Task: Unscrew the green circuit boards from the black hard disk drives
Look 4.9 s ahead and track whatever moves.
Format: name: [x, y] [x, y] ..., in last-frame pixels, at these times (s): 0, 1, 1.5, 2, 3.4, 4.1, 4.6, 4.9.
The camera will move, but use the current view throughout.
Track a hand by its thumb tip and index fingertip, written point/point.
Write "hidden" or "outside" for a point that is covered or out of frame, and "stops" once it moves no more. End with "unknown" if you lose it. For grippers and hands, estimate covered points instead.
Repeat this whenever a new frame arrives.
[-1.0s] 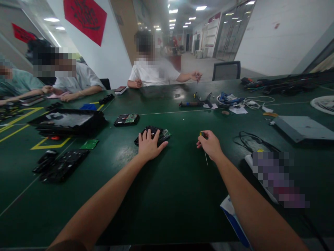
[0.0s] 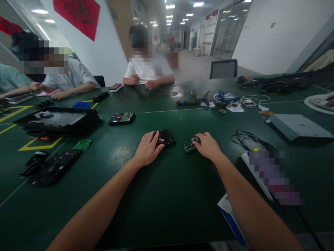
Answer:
black hard disk drive: [162, 138] [176, 151] [170, 155] [169, 145] [169, 141] [166, 136] [167, 137] [169, 135]
green circuit board: [190, 146] [200, 147] [199, 144] [200, 128] [181, 138] [179, 139] [178, 142] [175, 145]
left hand: [163, 145]/[160, 132] [180, 162]/[178, 139] [172, 167]/[170, 143] [172, 153]/[167, 135] [168, 149]/[162, 129] [173, 147]/[165, 131] [171, 150]/[160, 129] [169, 148]/[160, 129]
right hand: [194, 141]/[195, 136] [199, 154]/[201, 141] [197, 149]/[199, 142] [203, 130]/[207, 138] [183, 141]/[185, 138] [181, 142]/[184, 140] [182, 142]/[183, 133] [183, 140]/[182, 136]

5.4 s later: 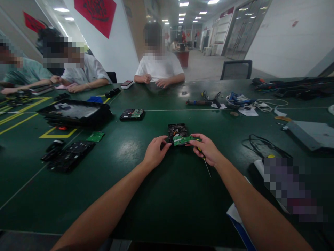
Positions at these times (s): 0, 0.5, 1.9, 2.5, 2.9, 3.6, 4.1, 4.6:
right hand: [190, 141]/[191, 135] [184, 143]/[186, 136] [186, 147]/[185, 138] [202, 139]/[202, 137] [200, 140]/[199, 141] [200, 140]/[200, 140] [202, 139]/[201, 136] [202, 138]/[201, 139]

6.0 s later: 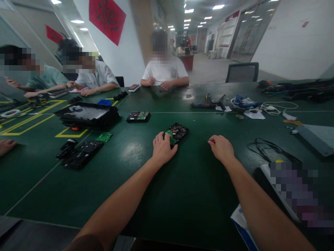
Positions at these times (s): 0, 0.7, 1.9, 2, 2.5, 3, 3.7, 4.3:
black hard disk drive: [175, 135] [179, 142] [187, 150] [187, 150] [189, 151] [190, 155] stops
green circuit board: [171, 139] [171, 142] [184, 141] [184, 140] [184, 139] [188, 144] stops
left hand: [176, 144]/[171, 136] [171, 152]/[172, 143] [171, 147]/[181, 141] [168, 145]/[181, 140] [198, 162]/[191, 140] [194, 171]/[197, 147] [196, 173]/[199, 150] [198, 173]/[199, 149]
right hand: [210, 140]/[209, 141] [210, 140]/[210, 141] [216, 138]/[215, 139] [216, 138]/[216, 140] [215, 139]/[214, 140] [213, 139]/[212, 138] stops

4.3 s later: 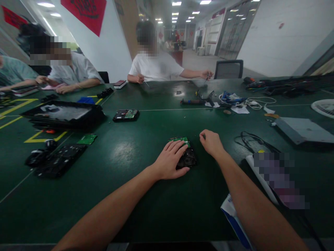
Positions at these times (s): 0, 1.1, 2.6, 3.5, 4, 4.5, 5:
left hand: [189, 170]/[190, 145] [172, 150]/[178, 140] [182, 162]/[182, 144] [187, 162]/[191, 145] [179, 149]/[179, 149] [182, 152]/[180, 150] [179, 147]/[182, 141]
right hand: [201, 135]/[200, 136] [205, 136]/[203, 135] [192, 141]/[191, 144] [192, 142]/[191, 144] [190, 143]/[190, 144] stops

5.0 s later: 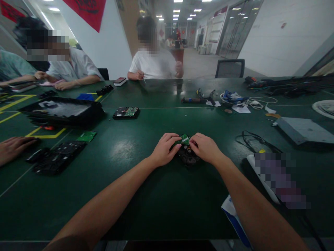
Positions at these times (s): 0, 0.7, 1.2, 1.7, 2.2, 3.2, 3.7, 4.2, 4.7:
yellow and black screwdriver: hidden [214, 132] [208, 127] [205, 126] [205, 127] [203, 128] stops
left hand: [180, 145]/[183, 139] [182, 148]/[185, 141] [182, 154]/[185, 142] [180, 160]/[184, 142] stops
right hand: [191, 142]/[191, 144] [210, 127]/[212, 118] [206, 129]/[208, 116] [203, 130]/[206, 116] [200, 132]/[211, 115] [197, 133]/[206, 117] stops

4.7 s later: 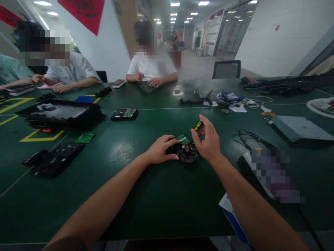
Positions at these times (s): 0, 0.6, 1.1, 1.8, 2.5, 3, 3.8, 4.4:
yellow and black screwdriver: [197, 128] [191, 130] [193, 132] [203, 125] [199, 127] [199, 127] [198, 126] [196, 126]
right hand: [194, 131]/[200, 115] [195, 131]/[193, 123] [195, 128]/[196, 125] [202, 127]/[214, 111] [195, 131]/[202, 117] [195, 131]/[202, 117] [195, 131]/[201, 116] [195, 131]/[197, 117]

